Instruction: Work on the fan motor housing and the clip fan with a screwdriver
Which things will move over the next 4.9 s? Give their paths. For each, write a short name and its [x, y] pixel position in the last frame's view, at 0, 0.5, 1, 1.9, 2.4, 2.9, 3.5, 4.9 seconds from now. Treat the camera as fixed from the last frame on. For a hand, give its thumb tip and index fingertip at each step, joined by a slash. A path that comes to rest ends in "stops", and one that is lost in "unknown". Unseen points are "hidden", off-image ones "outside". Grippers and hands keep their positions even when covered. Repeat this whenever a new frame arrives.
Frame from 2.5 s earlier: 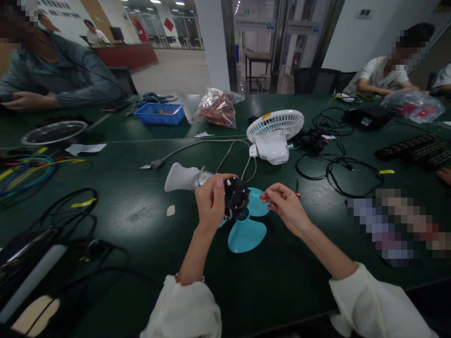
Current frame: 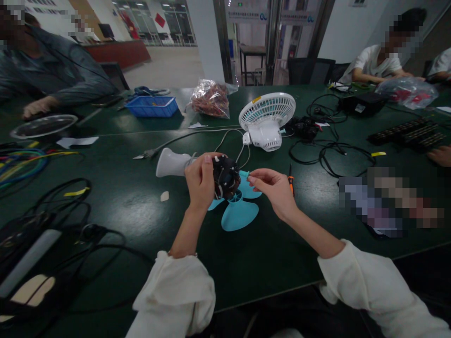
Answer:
orange and black screwdriver: [291, 181] [291, 181] [291, 181] [291, 181] [291, 181] [289, 187] [293, 164] [291, 175]
left hand: [207, 157]/[225, 159] [207, 157]/[226, 159] [207, 157]/[225, 158] [208, 157]/[225, 159] [248, 177]/[250, 163] [248, 175]/[249, 173] [249, 175]/[250, 169] [246, 180]/[252, 173]
right hand: [249, 181]/[250, 176] [250, 179]/[250, 175] [249, 179]/[249, 176] [250, 177]/[249, 176] [256, 176]/[250, 177] [281, 181]/[278, 174] [299, 171]/[296, 164] [297, 171]/[295, 167]

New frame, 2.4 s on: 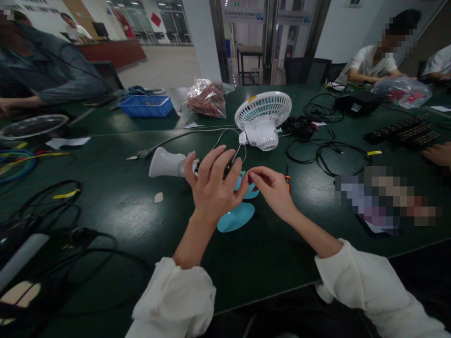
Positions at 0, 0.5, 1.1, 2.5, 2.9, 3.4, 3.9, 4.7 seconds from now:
orange and black screwdriver: [288, 181] [286, 187] [290, 164] [288, 175] [288, 174] [294, 169] [284, 179] [295, 189]
small metal screw: [247, 173] hidden hidden hidden hidden [264, 202] [264, 202] [262, 206]
left hand: [243, 178]/[245, 164] [243, 175]/[244, 174] [244, 175]/[245, 170] [242, 180]/[247, 173] stops
right hand: [251, 176]/[246, 177] [277, 181]/[275, 174] [295, 170]/[292, 164] [293, 171]/[291, 167] [294, 169]/[292, 167] [301, 165]/[299, 164] [290, 185]/[281, 175] [267, 205]/[263, 206]

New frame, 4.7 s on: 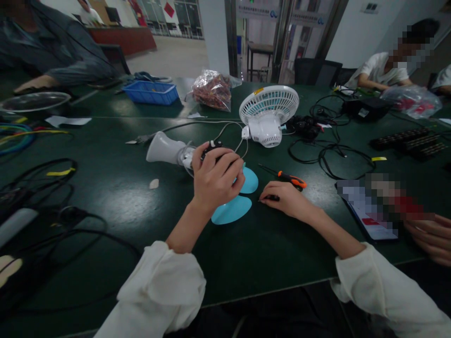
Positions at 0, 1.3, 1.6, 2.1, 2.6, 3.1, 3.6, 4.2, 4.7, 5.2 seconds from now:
orange and black screwdriver: [285, 177] [285, 177] [285, 177] [283, 177] [296, 162] [287, 164] [287, 167] [288, 167] [286, 171] [285, 172]
small metal screw: [259, 201] [242, 166] [244, 167] hidden hidden hidden hidden hidden hidden hidden
right hand: [264, 201]/[260, 202] [246, 170]/[246, 169] [252, 173]/[244, 170] [292, 185]/[288, 176] [312, 163]/[310, 156] [303, 168]/[301, 158] [302, 168]/[297, 163] [299, 174]/[298, 165] [298, 170]/[292, 164] [297, 168]/[293, 160]

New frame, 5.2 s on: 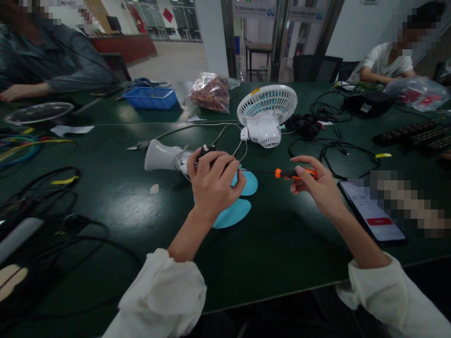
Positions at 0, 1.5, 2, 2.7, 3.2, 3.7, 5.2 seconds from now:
black fan motor with white clip base: [209, 159] [203, 159] [199, 164] [199, 166] [200, 166] [202, 167] [199, 155]
orange and black screwdriver: [283, 174] [281, 174] [283, 175] [279, 176] [280, 180] [281, 180] [267, 163]
left hand: [237, 173]/[242, 168] [231, 174]/[239, 165] [232, 177]/[237, 167] [230, 178]/[233, 169] [228, 177]/[231, 168] [227, 178]/[231, 168] [221, 169]/[227, 157]
right hand: [296, 169]/[292, 161] [293, 168]/[292, 185] [293, 175]/[289, 174] [293, 176]/[291, 174] [294, 182]/[292, 179] [292, 183]/[291, 174] [280, 156]/[277, 161]

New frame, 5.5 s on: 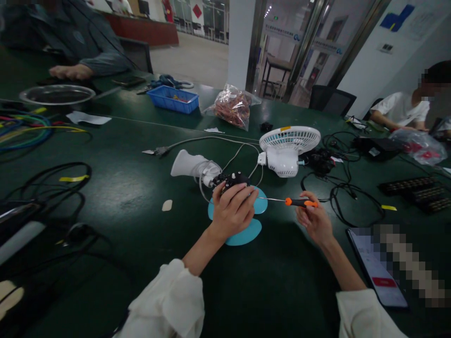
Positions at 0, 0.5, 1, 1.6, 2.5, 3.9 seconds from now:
right hand: [307, 205]/[302, 198] [313, 204]/[308, 196] [311, 203]/[306, 198] [310, 203]/[306, 197] [305, 205]/[302, 201] [304, 202]/[302, 213]

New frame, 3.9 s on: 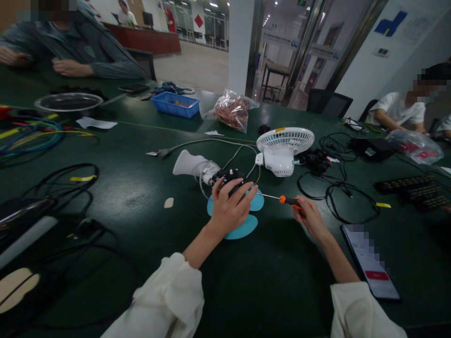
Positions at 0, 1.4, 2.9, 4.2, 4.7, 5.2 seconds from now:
right hand: [297, 199]/[296, 210] [299, 199]/[293, 198] [299, 201]/[296, 195] [298, 202]/[296, 196] [297, 203]/[297, 193] [297, 203]/[298, 188]

